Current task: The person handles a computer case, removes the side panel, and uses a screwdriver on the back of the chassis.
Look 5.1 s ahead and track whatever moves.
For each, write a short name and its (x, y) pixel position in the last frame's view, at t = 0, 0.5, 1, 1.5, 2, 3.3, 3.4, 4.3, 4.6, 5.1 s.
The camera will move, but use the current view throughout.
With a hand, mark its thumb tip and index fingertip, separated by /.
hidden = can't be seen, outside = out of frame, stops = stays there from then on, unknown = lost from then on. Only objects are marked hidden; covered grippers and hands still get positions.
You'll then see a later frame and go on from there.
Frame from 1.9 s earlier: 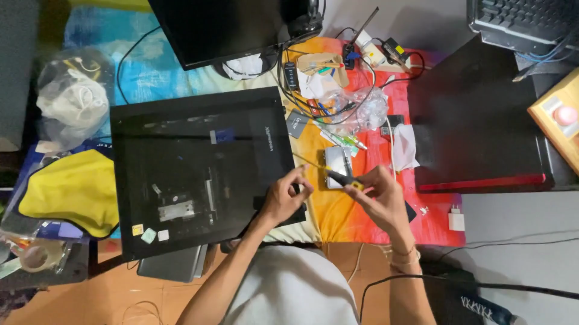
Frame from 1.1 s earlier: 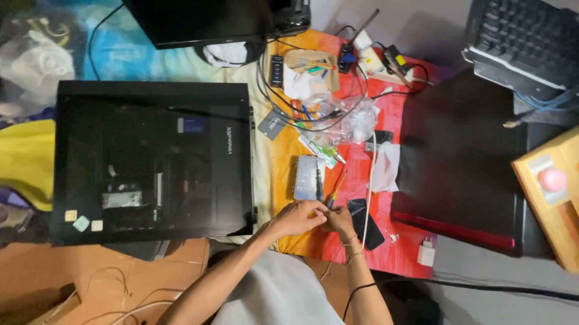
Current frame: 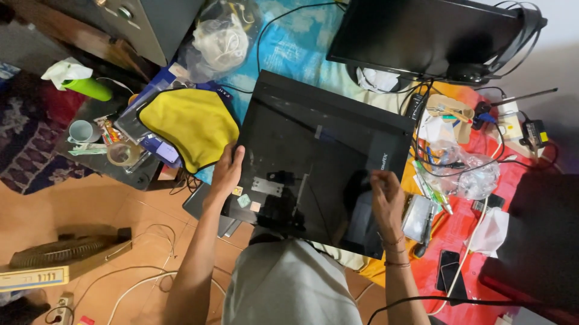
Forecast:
black computer case: (318, 164) (314, 165) (319, 167) (338, 169) (363, 170) (350, 175) (343, 177) (264, 187) (269, 182) (316, 190)
left hand: (242, 145)/(238, 142) (234, 129)/(231, 147) (249, 130)/(229, 147) (300, 157)/(281, 137) (419, 189)/(369, 151) (308, 134)/(290, 143) (298, 135)/(284, 146) (230, 174)/(218, 186) (249, 173)/(205, 140) (302, 173)/(288, 138)
right hand: (374, 178)/(371, 174) (407, 180)/(402, 180) (407, 187)/(396, 189) (428, 184)/(411, 183) (437, 184)/(417, 181) (455, 187)/(427, 183) (448, 186)/(424, 185) (352, 148)/(338, 159) (350, 148)/(335, 158) (399, 155)/(382, 140)

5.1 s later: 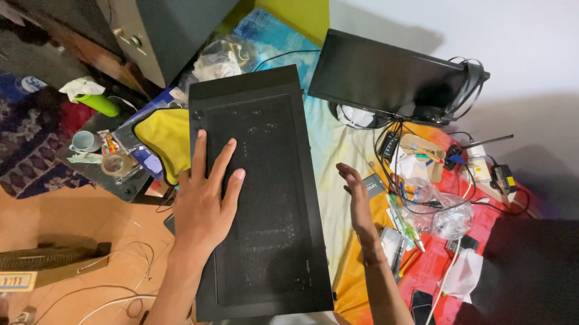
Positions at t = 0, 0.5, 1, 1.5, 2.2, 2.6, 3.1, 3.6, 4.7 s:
black computer case: (258, 194) (307, 188) (325, 190) (356, 178) (355, 184) (354, 188) (350, 186) (343, 187) (314, 190)
left hand: (240, 173)/(233, 142) (302, 170)/(289, 137) (301, 172)/(286, 137) (348, 164)/(346, 146) (275, 154)/(264, 166) (276, 149)/(267, 160) (271, 153)/(260, 155) (318, 131)/(294, 96) (236, 155)/(237, 125)
right hand: (347, 174)/(339, 163) (341, 233)/(341, 195) (360, 232)/(357, 196) (431, 208)/(437, 184) (431, 182)/(442, 174) (431, 176)/(443, 169) (418, 188)/(436, 160) (385, 204)/(406, 163) (310, 224)/(337, 172)

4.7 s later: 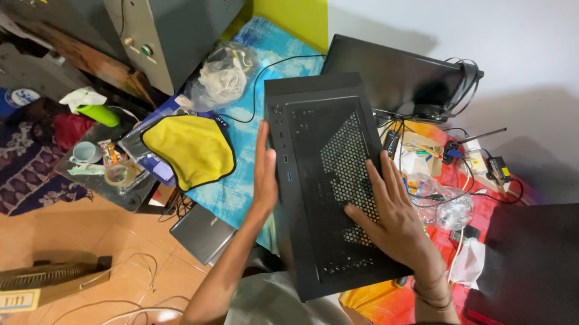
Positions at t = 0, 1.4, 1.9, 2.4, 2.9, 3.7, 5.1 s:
black computer case: (330, 185) (294, 172) stops
yellow and black screwdriver: hidden (409, 265) (429, 286) outside (387, 298) (424, 218) (429, 218)
left hand: (269, 151)/(265, 124) (407, 295)/(405, 288) (391, 299)/(388, 292) (415, 306)/(414, 300) (401, 292)/(391, 296) (433, 219)/(426, 205) (438, 220)/(433, 207)
right hand: (344, 212)/(366, 162) (408, 276)/(412, 272) (414, 292)/(410, 289) outside (367, 315)/(364, 295) (444, 177)/(441, 173) (430, 179)/(436, 178)

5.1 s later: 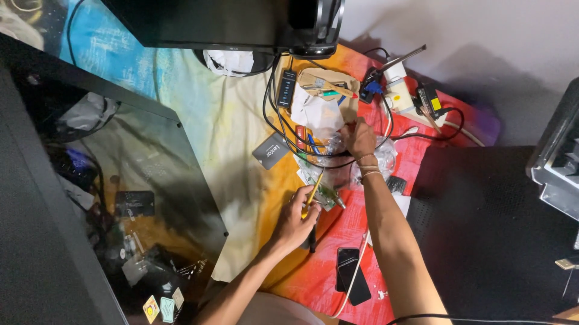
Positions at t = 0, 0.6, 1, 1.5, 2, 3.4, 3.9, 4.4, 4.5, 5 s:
yellow and black screwdriver: (307, 206) (305, 207) (304, 215) (280, 306) outside outside outside outside outside outside
left hand: (317, 209)/(315, 189) (315, 209)/(313, 191) (314, 217)/(315, 199) (300, 314)/(302, 302) outside outside outside outside outside outside
right hand: (343, 129)/(353, 125) (355, 115)/(357, 111) (364, 140)/(366, 139) (337, 282)/(343, 278) outside outside outside outside outside outside

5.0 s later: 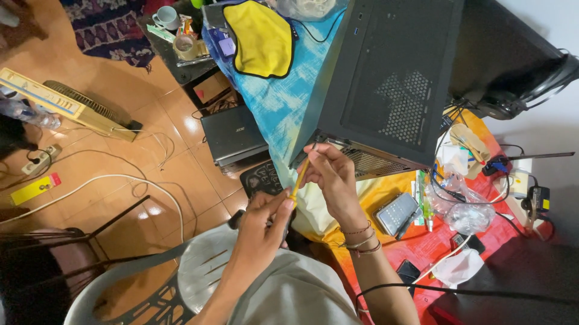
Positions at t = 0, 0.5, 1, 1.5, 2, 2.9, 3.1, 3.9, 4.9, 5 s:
left hand: (291, 205)/(293, 188) (284, 201)/(299, 205) (294, 209)/(301, 215) (300, 209)/(296, 196) (304, 230)/(293, 235) (303, 220)/(292, 206) (302, 218)/(296, 209) (295, 213)/(283, 205) (297, 206)/(301, 217) (293, 203)/(303, 214)
right hand: (311, 152)/(302, 154) (308, 152)/(308, 156) (307, 150)/(306, 155) (315, 151)/(303, 149) (314, 153)/(307, 153) (318, 152)/(305, 157) (319, 153)/(309, 158) (313, 156)/(309, 158) (326, 108)/(317, 119) (325, 108)/(316, 119)

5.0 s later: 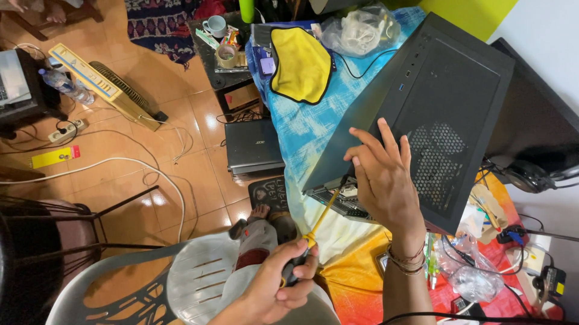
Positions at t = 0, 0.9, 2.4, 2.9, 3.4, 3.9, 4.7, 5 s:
yellow and black screwdriver: (309, 239) (314, 245) (287, 249) (289, 252) (290, 252) (290, 253) (281, 246) (266, 242)
left hand: (307, 242)/(314, 255) (307, 243)/(321, 270) (294, 257)/(286, 266) (295, 259)/(285, 270) (296, 259)/(287, 270) (296, 259)/(286, 270) (287, 254)/(278, 263) (272, 247)/(262, 260)
right hand: (361, 159)/(348, 165) (350, 200)/(328, 194) (345, 188)/(337, 178) (344, 184)/(340, 185) (344, 183)/(340, 188) (350, 188)/(335, 181) (334, 191)/(337, 199) (328, 196)/(331, 203)

